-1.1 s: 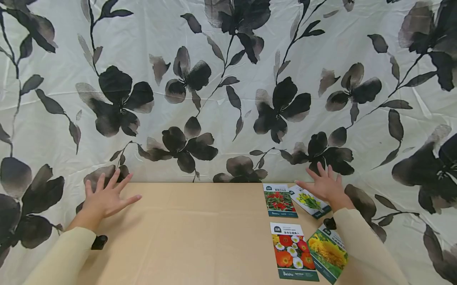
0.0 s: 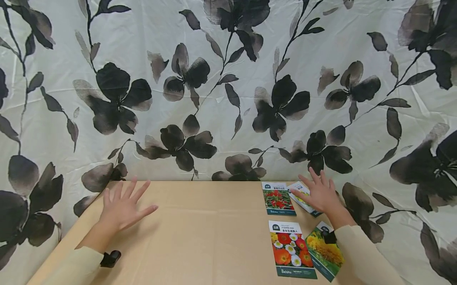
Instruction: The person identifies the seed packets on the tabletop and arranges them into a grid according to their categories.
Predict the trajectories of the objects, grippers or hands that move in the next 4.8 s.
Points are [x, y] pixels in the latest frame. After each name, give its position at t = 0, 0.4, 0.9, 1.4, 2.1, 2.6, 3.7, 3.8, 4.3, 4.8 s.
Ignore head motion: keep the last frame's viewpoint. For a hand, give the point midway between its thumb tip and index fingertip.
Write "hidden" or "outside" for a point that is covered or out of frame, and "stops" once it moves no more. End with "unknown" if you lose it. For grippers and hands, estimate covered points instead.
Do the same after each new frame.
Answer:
left hand: [150, 195] [156, 200] [166, 207] [180, 218] [204, 226] [222, 233] unknown
right hand: [297, 184] [296, 190] [295, 199] [296, 208] [298, 219] [303, 226] [308, 238] stops

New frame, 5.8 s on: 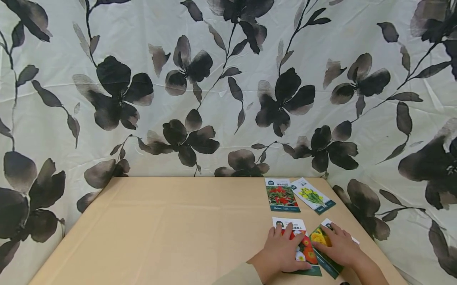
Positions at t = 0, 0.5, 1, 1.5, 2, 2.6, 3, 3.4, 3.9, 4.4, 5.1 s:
red and white poppy seed packet: [296, 245] [296, 245] [296, 245] [295, 245] [295, 245] [292, 246] [289, 246] [283, 246] [279, 247] [273, 246] [266, 246]
left hand: [309, 254] [315, 255] [316, 256] [314, 255] [313, 255] [313, 256] [309, 257] [304, 258] [300, 258] [293, 258] [286, 258]

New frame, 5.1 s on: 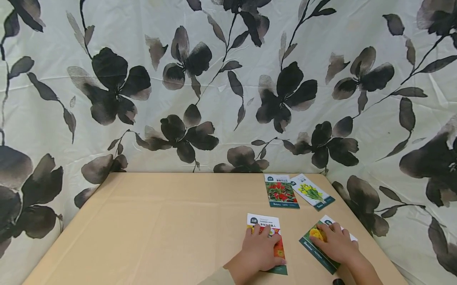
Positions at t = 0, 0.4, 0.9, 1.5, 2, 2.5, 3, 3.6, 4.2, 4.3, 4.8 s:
red and white poppy seed packet: [265, 243] [261, 242] [256, 243] [251, 243] [243, 245] [238, 245] [232, 246] [230, 247] stops
left hand: [285, 255] [280, 253] [274, 253] [267, 254] [259, 256] [254, 256] [249, 256] [247, 256] stops

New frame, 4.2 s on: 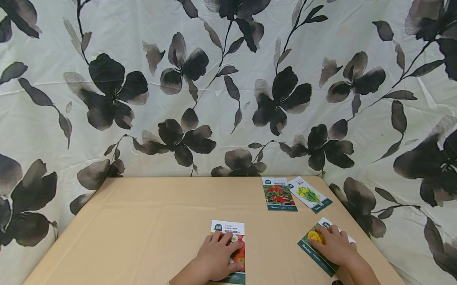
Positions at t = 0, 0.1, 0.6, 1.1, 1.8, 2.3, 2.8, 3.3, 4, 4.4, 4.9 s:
red and white poppy seed packet: [227, 251] [227, 251] [226, 250] [224, 251] [216, 250] [210, 250] [204, 250] [197, 249] [192, 248] stops
left hand: [243, 260] [243, 260] [243, 260] [240, 260] [231, 258] [226, 258] [220, 258] [213, 256] [208, 254] stops

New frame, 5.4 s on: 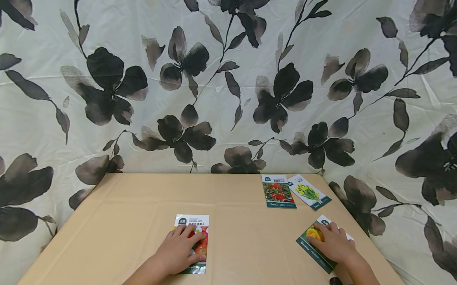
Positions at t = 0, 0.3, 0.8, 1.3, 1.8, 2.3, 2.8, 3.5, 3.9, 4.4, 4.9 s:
yellow flower seed packet: [326, 243] [326, 243] [326, 243] [326, 243] [325, 243] [326, 243] [324, 243] [320, 244] [316, 244] [309, 244] [304, 244]
right hand: [310, 234] [310, 234] [309, 233] [310, 233] [310, 232] [311, 231] [309, 232] [305, 233] [300, 234] [292, 235] [286, 236]

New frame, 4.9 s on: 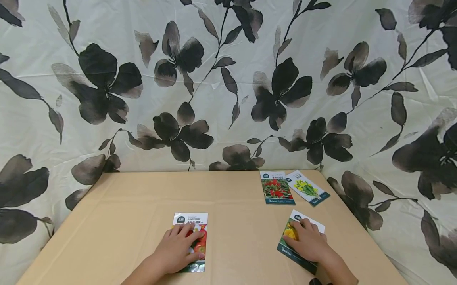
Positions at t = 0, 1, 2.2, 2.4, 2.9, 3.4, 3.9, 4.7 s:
yellow flower seed packet: [303, 240] [296, 240] [284, 240] [282, 240] [278, 239] stops
right hand: [285, 232] [278, 235] [264, 239] [262, 239] [260, 239] stops

